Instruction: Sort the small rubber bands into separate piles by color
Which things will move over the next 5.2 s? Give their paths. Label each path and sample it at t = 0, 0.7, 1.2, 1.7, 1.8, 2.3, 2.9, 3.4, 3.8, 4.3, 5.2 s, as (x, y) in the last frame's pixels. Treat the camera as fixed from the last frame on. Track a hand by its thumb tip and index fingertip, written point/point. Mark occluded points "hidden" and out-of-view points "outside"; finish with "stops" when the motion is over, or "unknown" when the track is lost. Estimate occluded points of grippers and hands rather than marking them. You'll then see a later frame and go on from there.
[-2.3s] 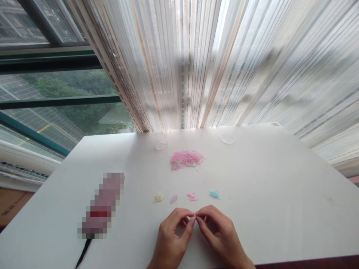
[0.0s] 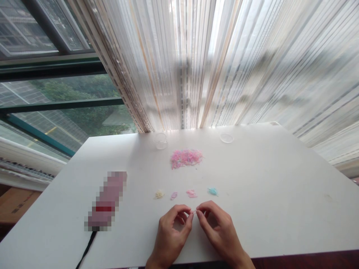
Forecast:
right hand: (199, 213)/(197, 214) (198, 217)/(196, 218) (199, 214)/(196, 214) (200, 213)/(196, 213) (200, 213)/(196, 212) (199, 214)/(196, 211) (201, 213)/(197, 207) (200, 213)/(198, 206) (200, 213)/(198, 205) (201, 212)/(198, 206) (200, 214)/(196, 210)

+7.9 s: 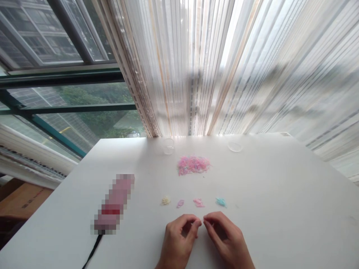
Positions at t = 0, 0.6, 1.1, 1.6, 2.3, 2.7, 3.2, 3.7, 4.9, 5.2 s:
small pink rubber band: (202, 220) (202, 216) (199, 214) (200, 197) (201, 203) (200, 200) (198, 199) (198, 199) hidden hidden
left hand: (199, 221)/(201, 225) (199, 222)/(201, 213) (197, 214)/(199, 214) (198, 196)/(197, 197) (199, 199)/(202, 204) (197, 197)/(200, 200) (197, 199)/(201, 198) (196, 197)/(198, 200) (196, 183)/(196, 186) (194, 167)/(192, 170)
right hand: (207, 223)/(204, 223) (205, 222)/(202, 219) (208, 220)/(205, 218) (213, 221)/(208, 220) (211, 220)/(207, 221) (212, 220)/(207, 222) (212, 220)/(207, 223) (211, 220)/(207, 223) (212, 220)/(210, 223) (223, 192)/(221, 196)

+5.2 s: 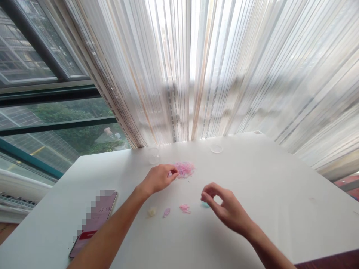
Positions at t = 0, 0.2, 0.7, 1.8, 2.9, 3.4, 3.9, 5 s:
left hand: (177, 174)/(177, 177) (180, 174)/(181, 172) (177, 171)/(179, 171) (168, 174)/(169, 175) (172, 171)/(172, 172) (172, 170)/(172, 171) (169, 176)/(170, 177) (170, 170)/(171, 170)
right hand: (203, 194)/(202, 198) (199, 167)/(196, 168) (203, 167)/(197, 166) (199, 167)/(197, 170) stops

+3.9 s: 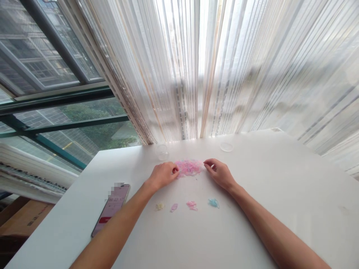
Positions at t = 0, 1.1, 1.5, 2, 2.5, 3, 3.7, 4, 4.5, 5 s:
small pale translucent rubber band: hidden hidden hidden hidden (189, 167) (194, 172) stops
left hand: (177, 173)/(177, 174) (178, 167)/(179, 167) (180, 166)/(181, 166) (181, 168)/(183, 168) (186, 169)/(188, 168) (193, 173)/(194, 171) (193, 175)/(195, 175) stops
right hand: (206, 165)/(203, 166) (204, 167)/(203, 167) (204, 164)/(203, 167) (204, 164)/(203, 168) (202, 167)/(200, 168) (197, 174)/(194, 174) stops

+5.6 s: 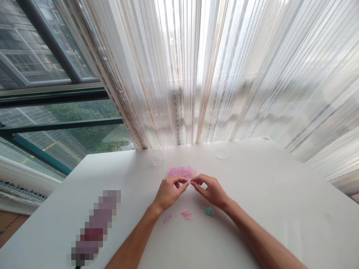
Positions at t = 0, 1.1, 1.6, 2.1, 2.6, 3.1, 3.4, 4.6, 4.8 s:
small pale translucent rubber band: (190, 182) (190, 182) (190, 183) (190, 183) (188, 186) (188, 233) (187, 233) (188, 237) (188, 237)
left hand: (189, 183)/(189, 183) (188, 183)/(190, 184) (188, 183)/(191, 184) (188, 184)/(190, 184) (186, 188)/(188, 188) (184, 231)/(186, 234) (184, 237)/(185, 236) (184, 240)/(185, 239) (184, 239)/(183, 242)
right hand: (192, 183)/(191, 185) (195, 183)/(194, 185) (193, 185)/(191, 186) (193, 185)/(191, 187) (192, 186)/(190, 188) (193, 234)/(192, 240) (192, 236)/(191, 240) stops

